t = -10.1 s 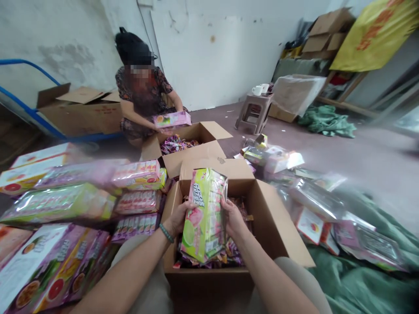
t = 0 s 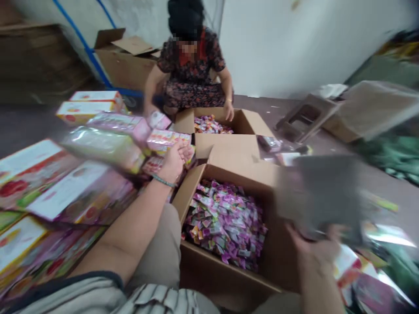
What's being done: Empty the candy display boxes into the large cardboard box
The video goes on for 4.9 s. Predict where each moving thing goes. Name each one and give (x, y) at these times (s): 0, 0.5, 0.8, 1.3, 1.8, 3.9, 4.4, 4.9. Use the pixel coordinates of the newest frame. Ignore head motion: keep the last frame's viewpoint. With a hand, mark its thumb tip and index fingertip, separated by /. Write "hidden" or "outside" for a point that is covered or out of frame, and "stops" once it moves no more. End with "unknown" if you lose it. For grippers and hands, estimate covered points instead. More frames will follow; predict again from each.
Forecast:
pink and yellow candy display box: hidden (156, 189) (157, 191) (147, 213) (149, 211) hidden (246, 208) (249, 181)
left hand: (180, 141)/(186, 146) (168, 189)/(164, 183) (164, 194)/(167, 186) (153, 224)/(147, 208) (148, 215)/(141, 205) unknown

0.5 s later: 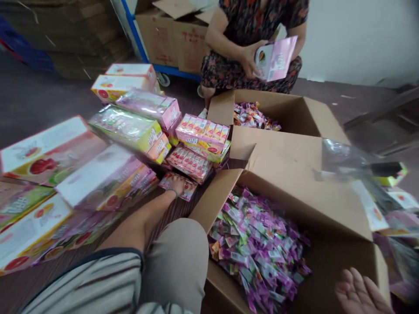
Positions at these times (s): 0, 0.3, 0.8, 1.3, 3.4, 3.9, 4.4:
pink and yellow candy display box: (179, 185) (179, 185) (167, 207) (169, 207) hidden (319, 274) (344, 239)
left hand: (192, 188)/(188, 179) (186, 190)/(191, 181) (171, 221)/(167, 201) (168, 213)/(162, 198) unknown

